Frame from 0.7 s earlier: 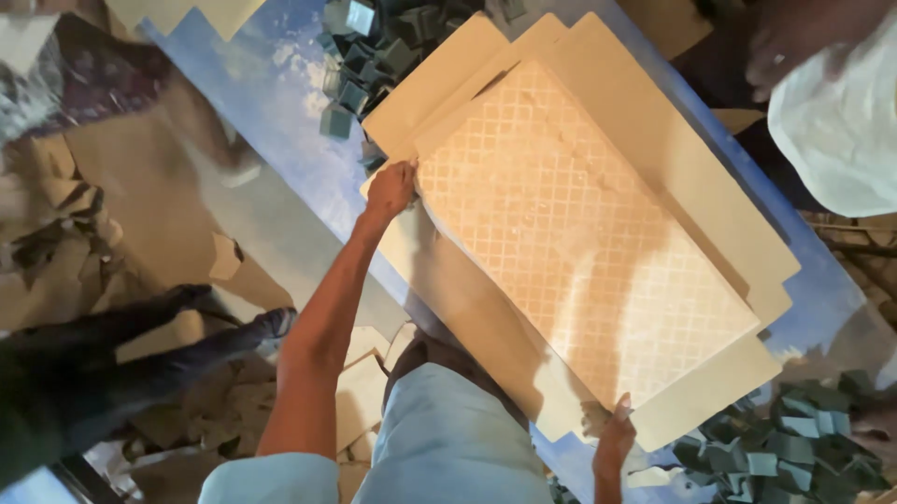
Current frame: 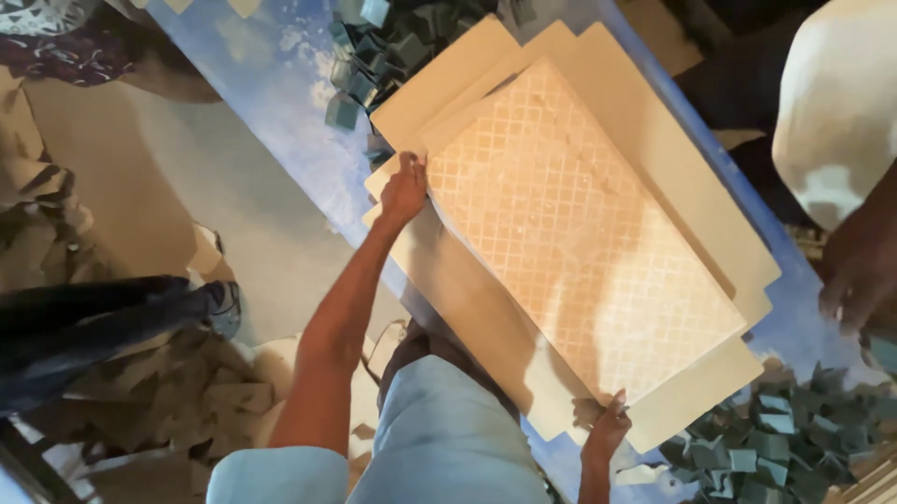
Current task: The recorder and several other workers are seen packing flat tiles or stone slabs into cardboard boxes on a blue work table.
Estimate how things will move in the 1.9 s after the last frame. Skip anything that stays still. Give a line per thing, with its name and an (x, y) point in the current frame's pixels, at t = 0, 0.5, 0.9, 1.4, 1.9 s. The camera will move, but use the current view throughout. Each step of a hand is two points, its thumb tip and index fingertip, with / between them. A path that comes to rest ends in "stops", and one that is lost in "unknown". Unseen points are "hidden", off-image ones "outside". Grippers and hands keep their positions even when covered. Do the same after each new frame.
dark plastic corner protector: (422, 164) (416, 174) (414, 176) (431, 180) (431, 180)
dark plastic corner protector: (619, 409) (633, 399) (631, 398) (643, 404) (643, 404)
left hand: (422, 161)/(415, 159) (416, 173)/(418, 168) (415, 177)/(415, 174) (426, 176)/(399, 159) (426, 183)/(402, 173)
right hand: (623, 391)/(591, 397) (629, 405)/(635, 399) (627, 406)/(632, 397) (634, 418)/(632, 408) (641, 419)/(633, 418)

